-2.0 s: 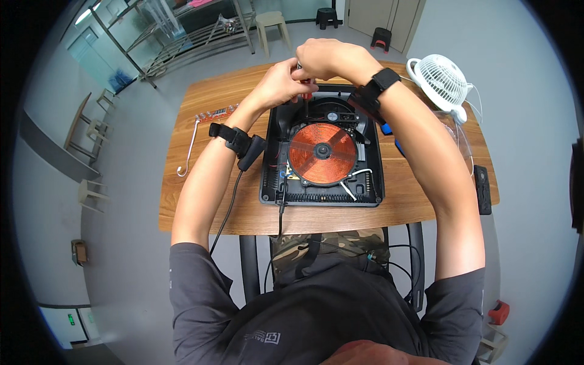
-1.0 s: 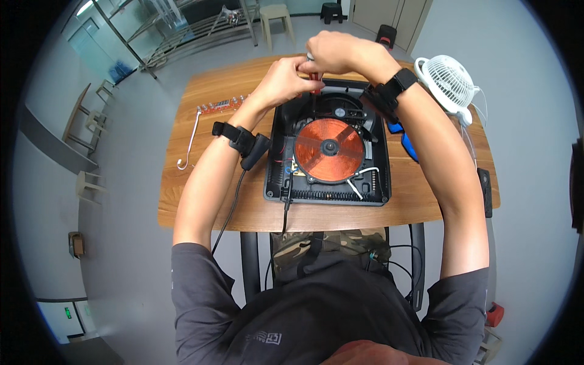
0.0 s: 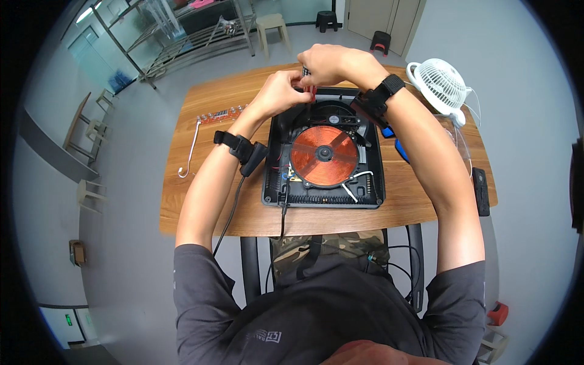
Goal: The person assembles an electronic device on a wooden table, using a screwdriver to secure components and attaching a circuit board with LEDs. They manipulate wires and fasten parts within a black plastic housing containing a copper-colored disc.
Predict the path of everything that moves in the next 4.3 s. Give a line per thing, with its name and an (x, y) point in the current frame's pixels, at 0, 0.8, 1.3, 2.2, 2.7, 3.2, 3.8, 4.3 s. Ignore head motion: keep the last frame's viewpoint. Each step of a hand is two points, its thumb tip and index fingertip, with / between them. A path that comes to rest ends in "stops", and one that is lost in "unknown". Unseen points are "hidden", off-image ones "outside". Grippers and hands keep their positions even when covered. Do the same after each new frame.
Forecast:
red and white handled screwdriver: (309, 92) (302, 89) (280, 95) (248, 160) stops
left hand: (312, 95)/(306, 90) (309, 95)/(305, 91) (287, 101)/(291, 86) (247, 162)/(254, 157) (250, 168)/(259, 161) stops
right hand: (299, 84)/(311, 70) (288, 82)/(306, 78) (290, 103)/(307, 85) (340, 124)/(341, 115) (339, 125)/(341, 116) (348, 123)/(347, 110) (347, 110)/(341, 110) (344, 112)/(337, 109)

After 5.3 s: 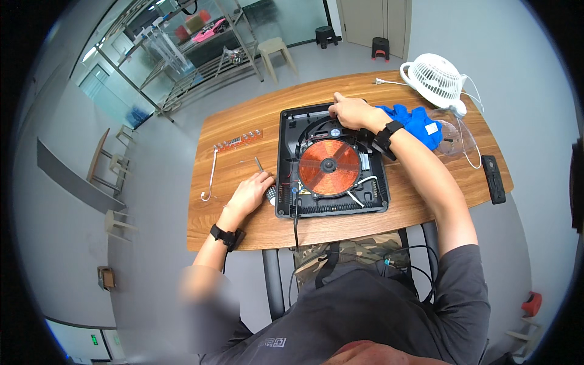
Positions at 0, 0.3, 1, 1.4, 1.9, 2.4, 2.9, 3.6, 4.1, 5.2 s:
red and white handled screwdriver: (266, 182) (266, 181) (266, 182) (266, 182) (267, 181) (268, 181) (269, 182) (241, 192) stops
left hand: (265, 188)/(271, 182) (266, 187)/(272, 182) (265, 188)/(271, 182) (265, 187)/(271, 181) (265, 188)/(272, 181) (266, 189)/(273, 181) (268, 187)/(276, 177) (225, 166)/(228, 154) (211, 159)/(211, 149) (242, 182)/(235, 189)
right hand: (342, 119)/(333, 116) (349, 121)/(343, 120) (349, 118)/(343, 117) (350, 119)/(347, 119) (347, 138)/(345, 127) (349, 137)/(346, 127) (341, 130)/(342, 123) (335, 131)/(337, 127) (277, 129)/(277, 121) (265, 138)/(263, 136)

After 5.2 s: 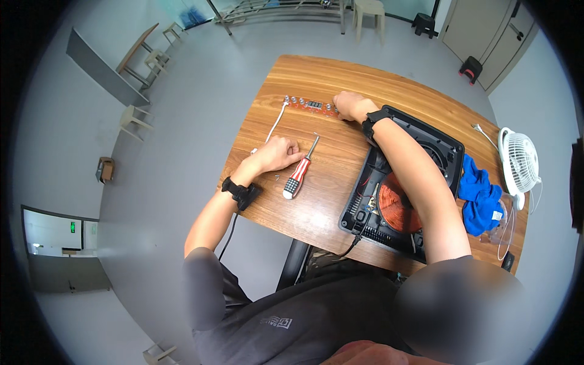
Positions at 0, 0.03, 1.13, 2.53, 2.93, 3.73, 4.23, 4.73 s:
orange LED circuit board with white cable: (312, 107) (313, 107) (319, 103) (436, 136) (429, 137) stops
left hand: (304, 156)/(291, 157) (304, 156)/(292, 157) (294, 107)/(295, 98) (401, 122)/(408, 116) (396, 126)/(401, 119) (383, 124)/(395, 114) stops
right hand: (344, 115)/(342, 110) (343, 115)/(342, 110) (344, 106)/(345, 103) (450, 151)/(454, 142) (444, 156)/(446, 145) (448, 159)/(448, 146) stops

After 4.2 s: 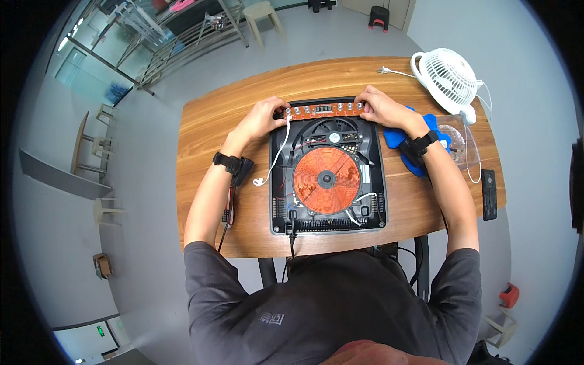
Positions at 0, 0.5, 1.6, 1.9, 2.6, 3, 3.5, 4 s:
left hand: (285, 123)/(288, 108) (284, 121)/(287, 107) (289, 122)/(289, 99) (290, 123)/(290, 101) (286, 122)/(289, 106) (277, 130)/(275, 124) (280, 162)/(279, 151) (274, 173)/(273, 164)

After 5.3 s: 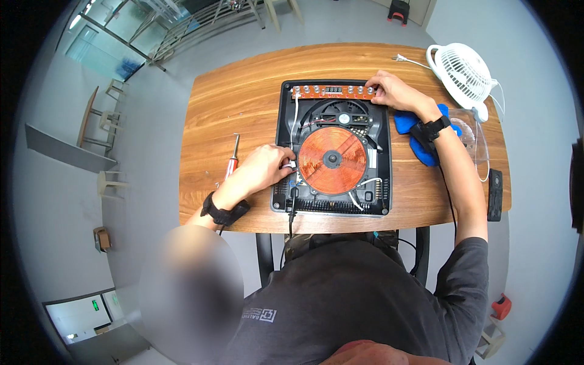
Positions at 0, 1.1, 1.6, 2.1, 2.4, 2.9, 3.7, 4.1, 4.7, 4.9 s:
left hand: (290, 171)/(291, 160) (297, 160)/(300, 144) (301, 154)/(304, 138) (303, 154)/(306, 137) (305, 154)/(307, 134) (304, 161)/(310, 129) (297, 160)/(307, 121) (303, 163)/(310, 122) (302, 158)/(310, 119) (297, 161)/(306, 125)

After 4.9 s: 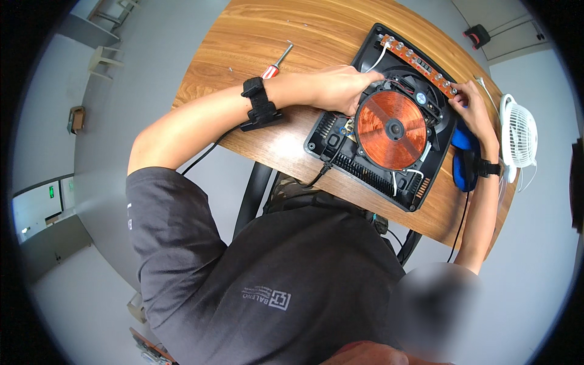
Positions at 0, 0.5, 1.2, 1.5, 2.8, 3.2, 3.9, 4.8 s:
left hand: (350, 108)/(379, 78) (351, 108)/(381, 76) (352, 104)/(355, 99) (350, 106)/(351, 103) (352, 113)/(350, 103) (351, 116)/(350, 105) stops

